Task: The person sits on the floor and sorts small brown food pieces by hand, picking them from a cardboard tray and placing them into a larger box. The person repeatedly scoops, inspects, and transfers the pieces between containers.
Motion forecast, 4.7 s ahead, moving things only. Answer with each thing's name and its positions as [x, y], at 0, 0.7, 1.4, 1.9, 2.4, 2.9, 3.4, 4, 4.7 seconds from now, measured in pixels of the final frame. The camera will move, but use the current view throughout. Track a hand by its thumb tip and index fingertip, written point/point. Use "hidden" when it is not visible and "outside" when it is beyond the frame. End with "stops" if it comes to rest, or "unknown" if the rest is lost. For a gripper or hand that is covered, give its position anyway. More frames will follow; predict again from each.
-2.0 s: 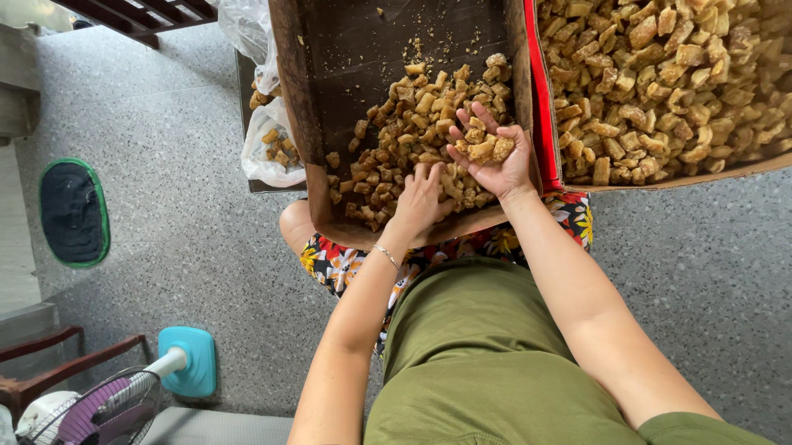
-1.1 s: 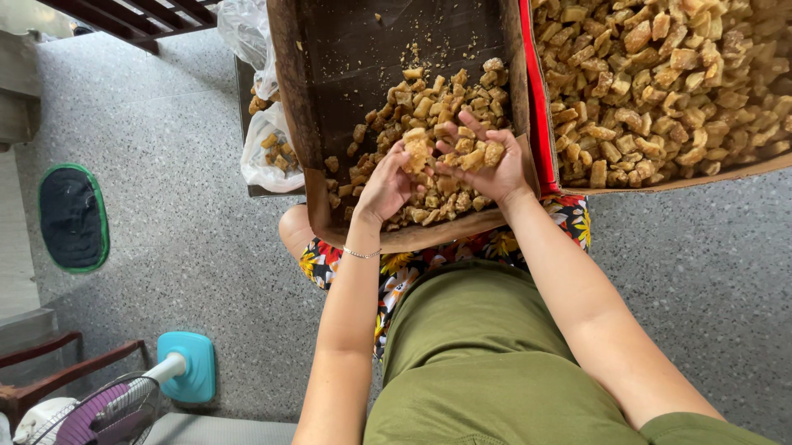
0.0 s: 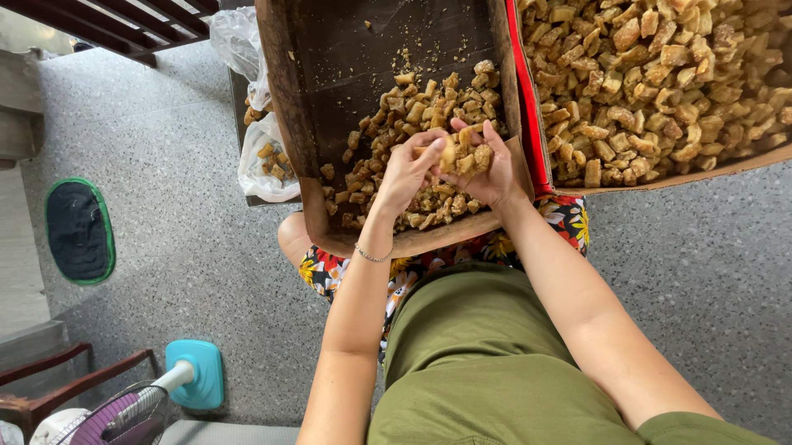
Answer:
handful of brown food pieces: [469, 152] [467, 153] [466, 155] [465, 152] [467, 164] [529, 91] hidden hidden hidden
left hand: [441, 142]/[445, 134] [442, 133]/[449, 125] [426, 117]/[443, 107] [389, 124]/[413, 116] [459, 138]/[457, 113] [331, 177]/[327, 167] [372, 171]/[327, 144] [399, 197]/[381, 171] [419, 157]/[414, 137]
right hand: [489, 124]/[455, 125] [486, 125]/[454, 120] [483, 125]/[445, 127] [487, 123]/[457, 121] [476, 129]/[444, 134] [565, 54]/[534, 63] outside [461, 141]/[454, 139] [478, 125]/[438, 129]

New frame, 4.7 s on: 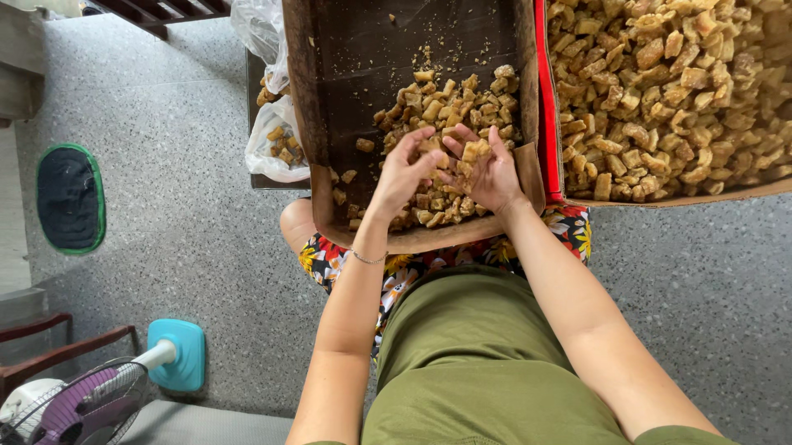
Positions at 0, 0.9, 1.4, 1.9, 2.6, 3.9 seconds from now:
handful of brown food pieces: [474, 153] [476, 174] [469, 168] [471, 163] [492, 156] hidden
left hand: [438, 153]/[434, 132] [471, 165]/[487, 146] [441, 141]/[442, 124] [431, 139]/[437, 112] [380, 173]/[371, 151] [411, 184]/[399, 163]
right hand: [498, 128]/[458, 128] [504, 129]/[462, 130] [502, 130]/[459, 128] [504, 131]/[461, 129] [513, 118]/[497, 132] [456, 189]/[452, 165]

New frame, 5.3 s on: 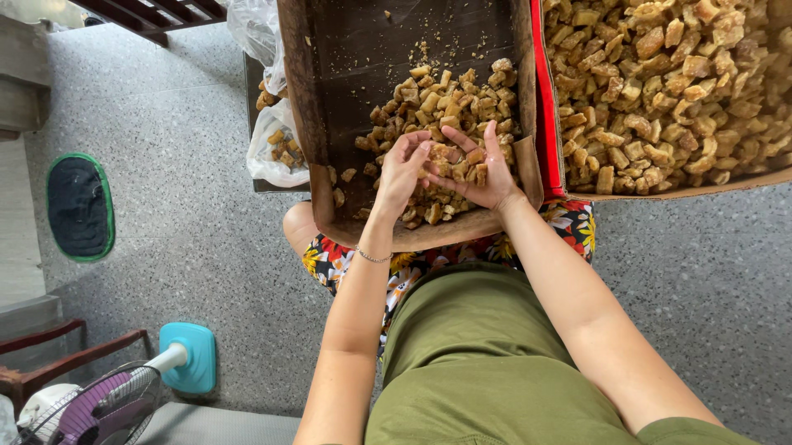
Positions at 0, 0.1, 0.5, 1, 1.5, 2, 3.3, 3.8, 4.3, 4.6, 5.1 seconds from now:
handful of brown food pieces: [463, 164] [464, 165] [467, 162] [470, 167] [478, 154] [463, 167] [465, 181] [463, 181] [470, 167] [466, 159] [626, 71]
left hand: [426, 142]/[431, 135] [434, 145]/[435, 133] [414, 157]/[415, 123] [454, 158]/[453, 135] [435, 182]/[431, 151] [458, 170]/[443, 145] [440, 144]/[431, 151] [439, 147]/[444, 151] [459, 156]/[460, 133] [426, 154]/[428, 133] [423, 163]/[408, 131]
right hand: [498, 121]/[445, 129] [496, 121]/[444, 129] [497, 121]/[449, 128] [486, 127]/[448, 133] [515, 122]/[479, 125] [478, 130]/[444, 140] [452, 149]/[442, 150] [456, 148]/[444, 144] [498, 124]/[454, 127] [487, 128]/[458, 126] [682, 34]/[638, 37]

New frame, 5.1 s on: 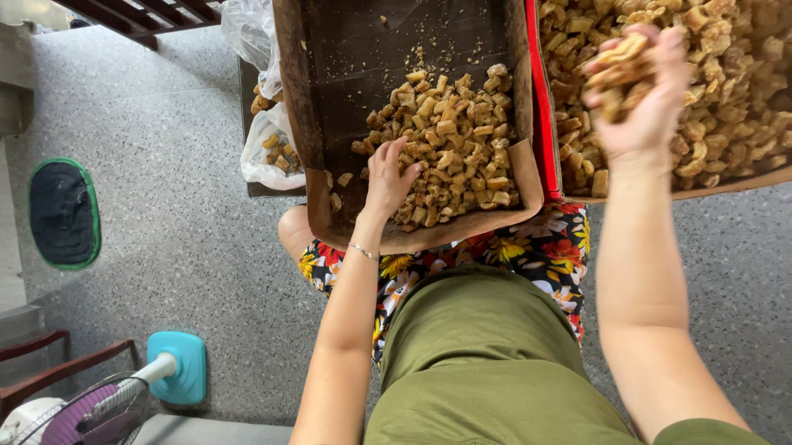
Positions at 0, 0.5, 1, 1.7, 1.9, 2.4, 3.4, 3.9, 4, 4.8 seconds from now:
handful of brown food pieces: hidden hidden hidden [458, 177] [454, 176] [464, 169] [471, 159] hidden hidden hidden
left hand: [420, 166]/[405, 135] [448, 168]/[430, 133] [423, 186]/[423, 165] [428, 147]/[428, 131] [443, 154]/[441, 135] [424, 153]/[427, 125] [409, 169]/[412, 154] [460, 199]/[429, 137] [466, 203]/[440, 138] [426, 155]/[427, 152]
right hand: [676, 41]/[632, 43] [588, 70]/[589, 59] [479, 136]/[467, 138] [490, 129]/[446, 134] [489, 129]/[445, 135] [473, 136]/[451, 136] [489, 122]/[468, 132] unknown

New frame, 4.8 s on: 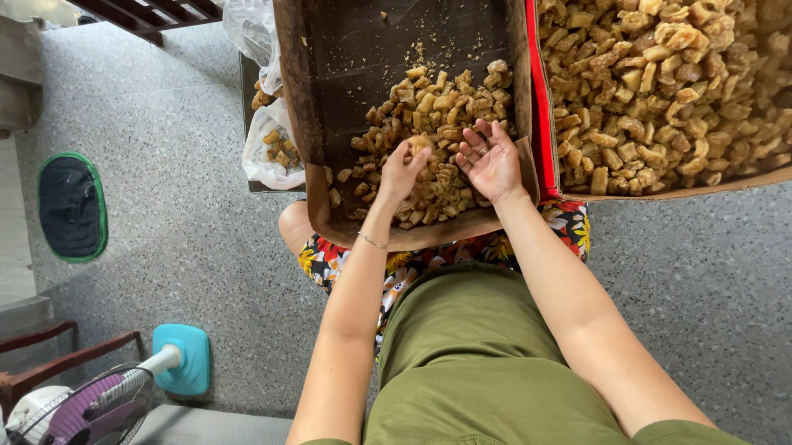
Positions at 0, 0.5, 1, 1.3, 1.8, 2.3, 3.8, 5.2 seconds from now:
left hand: [428, 150]/[429, 148] [437, 124]/[446, 151] [448, 149]/[457, 126] [463, 165]/[466, 129] [446, 146]/[447, 119] [443, 145]/[444, 112] [438, 121]/[449, 120] [434, 122]/[435, 105]
right hand: [497, 123]/[480, 124] [494, 121]/[456, 124] [491, 122]/[450, 127] [489, 123]/[450, 127] [497, 120]/[451, 125] [491, 126]/[457, 125] [485, 127]/[449, 130] [492, 122]/[457, 123]

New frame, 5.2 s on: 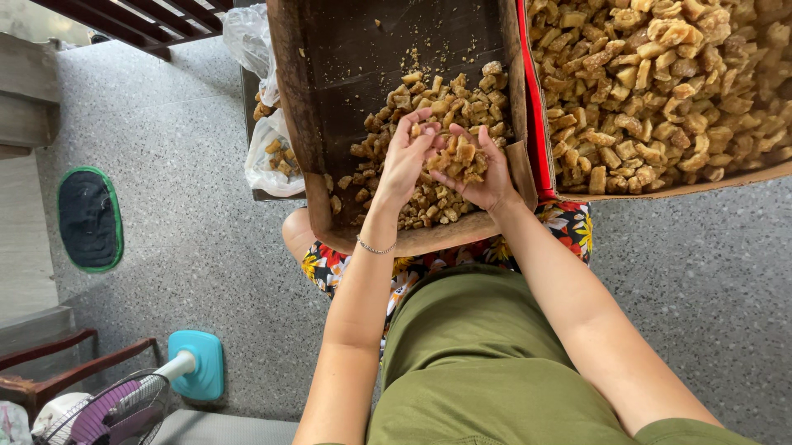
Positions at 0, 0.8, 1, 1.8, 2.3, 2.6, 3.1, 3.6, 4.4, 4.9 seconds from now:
handful of brown food pieces: hidden hidden hidden hidden hidden hidden [413, 147] [444, 151] [471, 152] [471, 152]
left hand: [429, 127]/[430, 111] [445, 146]/[450, 122] [431, 149]/[432, 119] [452, 206]/[422, 157] [507, 176]/[508, 99] [486, 163]/[480, 116] [420, 160]/[412, 142] [425, 163]/[440, 123] [433, 204]/[426, 168] [412, 199]/[410, 170]

